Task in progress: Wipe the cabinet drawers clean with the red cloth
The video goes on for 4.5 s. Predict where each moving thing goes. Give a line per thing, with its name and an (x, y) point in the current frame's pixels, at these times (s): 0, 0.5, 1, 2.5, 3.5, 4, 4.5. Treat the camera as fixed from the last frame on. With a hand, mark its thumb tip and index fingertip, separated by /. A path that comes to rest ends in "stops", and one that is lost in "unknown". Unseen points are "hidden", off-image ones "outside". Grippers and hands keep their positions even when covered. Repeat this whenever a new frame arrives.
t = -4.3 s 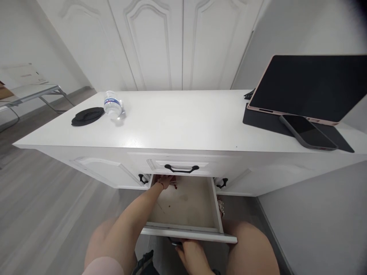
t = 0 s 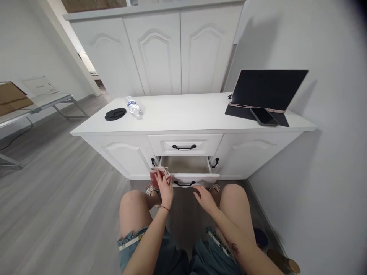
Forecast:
red patterned cloth: (160, 176) (177, 175) (195, 174) (157, 181) (181, 186) (192, 185) hidden
left hand: (170, 178)/(166, 171) (183, 185)/(185, 176) (202, 185)/(205, 180) (161, 192)/(171, 184) (181, 183)/(180, 179) (191, 182)/(190, 181) unknown
right hand: (196, 193)/(192, 188) (205, 199)/(201, 201) (220, 190)/(217, 188) (206, 185)/(204, 185) (210, 184)/(207, 185) (215, 183)/(212, 184) (223, 182)/(221, 181)

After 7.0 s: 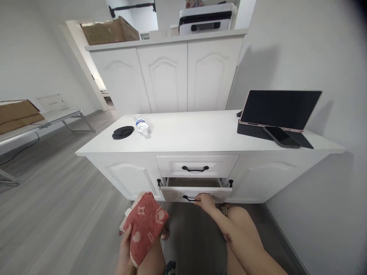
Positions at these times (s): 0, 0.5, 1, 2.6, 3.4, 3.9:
red patterned cloth: hidden hidden (155, 222) (166, 223) (168, 236) (169, 249)
white drawer with black handle: (196, 166) (196, 166) (196, 166) (196, 166) (194, 167) (196, 175)
white drawer with black handle: (194, 195) (193, 185) stops
right hand: (196, 203)/(194, 202) (194, 191)/(193, 190) (193, 204)/(192, 192) (201, 194)/(199, 195) (197, 174)/(194, 172) (197, 181)/(195, 181)

